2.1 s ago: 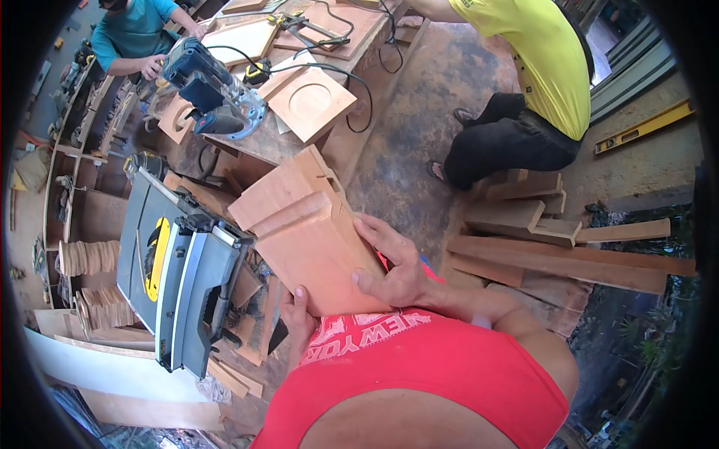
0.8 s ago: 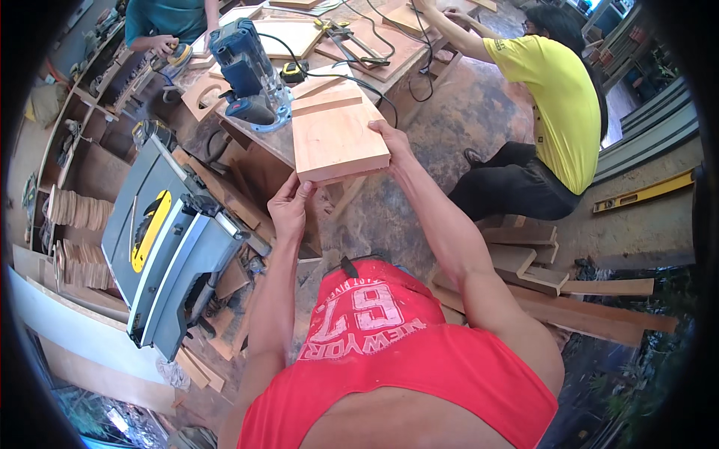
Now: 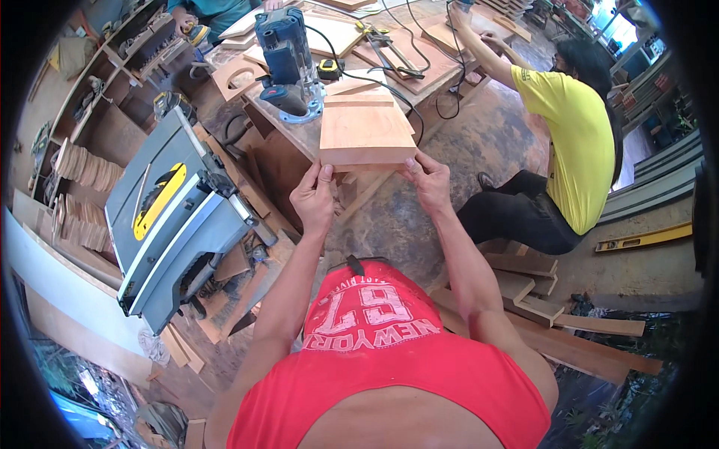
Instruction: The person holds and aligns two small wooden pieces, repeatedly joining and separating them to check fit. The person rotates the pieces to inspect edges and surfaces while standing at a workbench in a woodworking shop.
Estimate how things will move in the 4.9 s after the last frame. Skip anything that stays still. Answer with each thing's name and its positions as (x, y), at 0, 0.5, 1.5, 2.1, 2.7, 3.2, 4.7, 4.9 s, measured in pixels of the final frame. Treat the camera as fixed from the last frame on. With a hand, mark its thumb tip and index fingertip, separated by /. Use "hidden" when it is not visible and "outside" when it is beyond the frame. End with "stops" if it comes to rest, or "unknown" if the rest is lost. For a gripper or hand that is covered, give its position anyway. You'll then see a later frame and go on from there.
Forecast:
thick pinkish grooved wooden block: (365, 130) (355, 123) (350, 124) (348, 122) (338, 128) (338, 124) (367, 122) (374, 122)
thin yellowish grooved wooden board: hidden (353, 153) (338, 151) (336, 149) (332, 152) (329, 154) (380, 152) (391, 161)
left hand: (329, 165)/(322, 155) (306, 149)/(304, 143) (296, 147)/(295, 142) (292, 149)/(292, 144) (278, 172)/(280, 170) (280, 166)/(281, 160) (350, 159)/(342, 148) (365, 158)/(359, 153)
right hand: (405, 161)/(406, 143) (389, 153)/(395, 136) (381, 149)/(387, 134) (380, 149)/(385, 136) (351, 156)/(363, 148) (363, 154)/(371, 136) (426, 120)/(424, 124) (435, 136)/(430, 138)

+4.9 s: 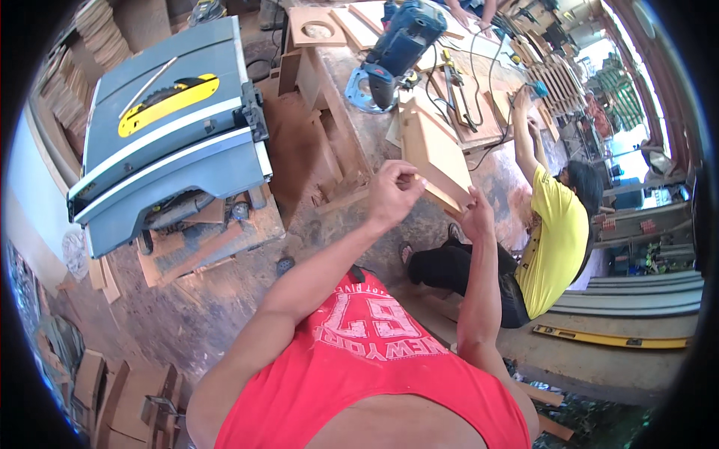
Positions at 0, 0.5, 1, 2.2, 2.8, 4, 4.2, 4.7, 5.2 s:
thick pinkish grooved wooden block: (436, 152) (443, 150) (439, 156) (417, 130) (420, 129) (425, 132) (428, 135) (418, 135) (420, 140)
thin yellowish grooved wooden board: (433, 192) (424, 150) (407, 155) (382, 221) (372, 230) (327, 196) (333, 187) (328, 131) (332, 39)
left hand: (425, 181)/(419, 174) (439, 184)/(424, 163) (416, 185)/(400, 157) (307, 271)/(293, 237) (304, 274)/(292, 240) (280, 237)/(279, 208) (271, 231)/(279, 205) (231, 188)/(228, 164) (293, 51)/(290, 47)
right hand: (473, 189)/(462, 186) (468, 188)/(449, 186) (464, 186)/(451, 183) (445, 151)/(451, 154) (448, 150)/(446, 155) (439, 157)/(455, 160) (436, 163)/(452, 161) (440, 162)/(441, 162) (447, 163)/(441, 165)

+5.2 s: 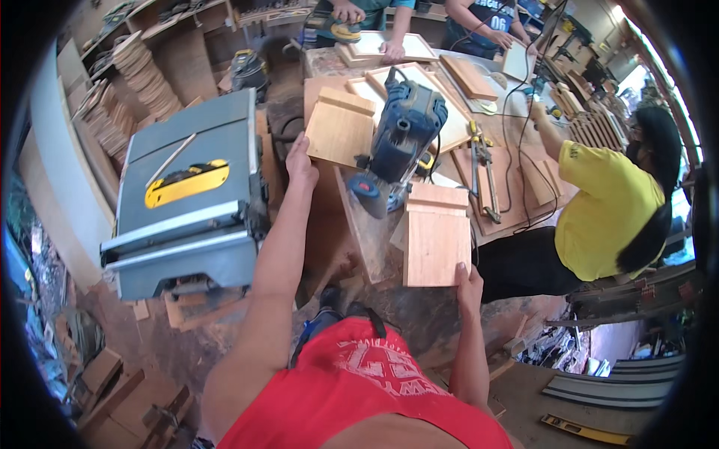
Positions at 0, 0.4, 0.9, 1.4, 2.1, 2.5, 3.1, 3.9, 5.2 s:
thin yellowish grooved wooden board: (340, 128) (359, 127) (347, 137) stops
left hand: (306, 138)/(306, 131) (340, 149)/(334, 142) (424, 265)/(407, 239) (419, 288)/(410, 239) (412, 281)/(406, 255) (407, 278)/(404, 253) (398, 274)/(398, 258) (398, 275)/(400, 265) (411, 274)/(403, 256)
right hand: (462, 265)/(459, 264) (468, 270)/(464, 271) (469, 254)/(464, 256) (476, 253)/(468, 255) (471, 255)/(461, 253) (468, 267)/(462, 261) (452, 280)/(453, 270) (454, 282)/(454, 275) (475, 269)/(464, 265)

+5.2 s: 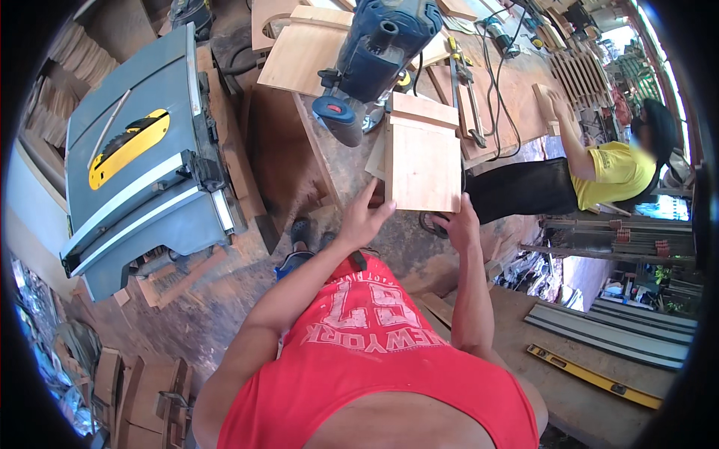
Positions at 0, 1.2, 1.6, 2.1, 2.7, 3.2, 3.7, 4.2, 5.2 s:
thick pinkish grooved wooden block: (425, 156) (396, 218) (373, 236) (368, 254) (396, 224) (417, 166) (428, 165) stops
wooden board with round recess: (389, 152) hidden (357, 171) (349, 188) (359, 191) (368, 194) (396, 154) stops
left hand: (392, 205)/(380, 183) (361, 277)/(352, 239) (345, 297)/(339, 262) (348, 315)/(345, 292) (369, 286)/(353, 251) (381, 214)/(378, 172) (384, 204)/(382, 181) (384, 207)/(383, 191) (383, 205)/(383, 194)
right hand: (460, 195)/(446, 189) (427, 266)/(425, 248) (408, 288)/(414, 258) (410, 314)/(422, 276) (429, 274)/(430, 247) (428, 222)/(432, 200) (433, 226)/(440, 208) (435, 226)/(444, 207) (442, 218)/(446, 204)

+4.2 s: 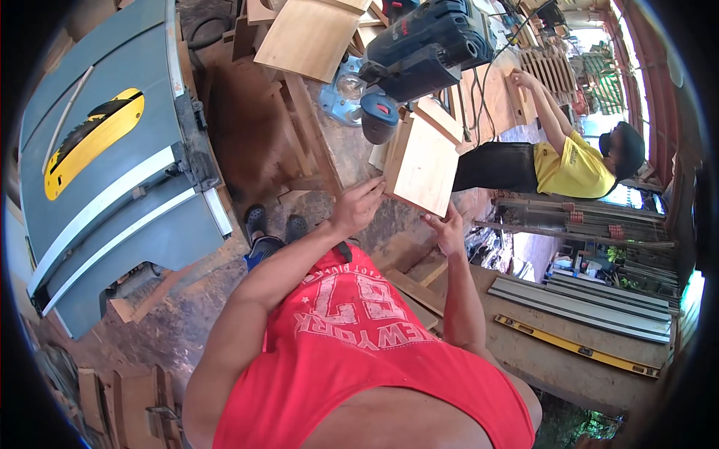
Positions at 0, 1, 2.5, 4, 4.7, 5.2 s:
thick pinkish grooved wooden block: (425, 159) (423, 155) (420, 148) (415, 148) (408, 141) (408, 141)
wooden board with round recess: (394, 152) (392, 149) (386, 141) hidden hidden (426, 146)
left hand: (384, 198)/(384, 184) (382, 197)/(384, 187) (377, 185)/(378, 177) (374, 187)/(377, 168) (354, 168)/(353, 159) (348, 166)/(344, 156)
right hand: (426, 215)/(432, 196) (429, 207)/(432, 193) (420, 204)/(426, 191) (415, 204)/(422, 184) (407, 195)/(414, 182) (410, 196)/(415, 187)

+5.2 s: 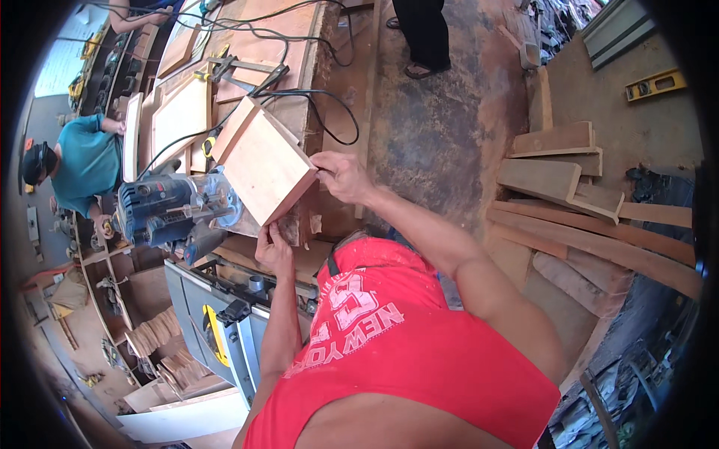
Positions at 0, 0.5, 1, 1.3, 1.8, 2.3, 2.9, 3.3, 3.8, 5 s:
thick pinkish grooved wooden block: (264, 161) (265, 160) (263, 162) (262, 163) (277, 149) (266, 156) (273, 146) (283, 138) (287, 126) (307, 118)
thin yellowish grooved wooden board: (184, 220) (184, 220) (184, 220) (184, 220) (184, 220) (192, 201) (190, 209) stops
wooden board with round recess: (281, 130) (284, 129) (283, 131) (277, 131) hidden hidden (267, 177) (271, 160) (276, 144) (278, 163)
left hand: (272, 222)/(270, 216) (272, 223)/(272, 224) (269, 225)/(270, 225) (270, 227)/(270, 226) (214, 268)/(215, 268) (208, 220)/(220, 218) (288, 209)/(274, 201) (321, 190)/(283, 189) (327, 190)/(275, 182) (297, 178)/(288, 172)
right hand: (320, 173)/(314, 162) (320, 174)/(314, 165) (316, 175)/(311, 167) (317, 178)/(311, 168) (322, 150)/(334, 119) (312, 189)/(258, 148) (298, 127)/(314, 115) (309, 107)/(318, 112) (327, 96)/(330, 106) (325, 98)/(330, 104)

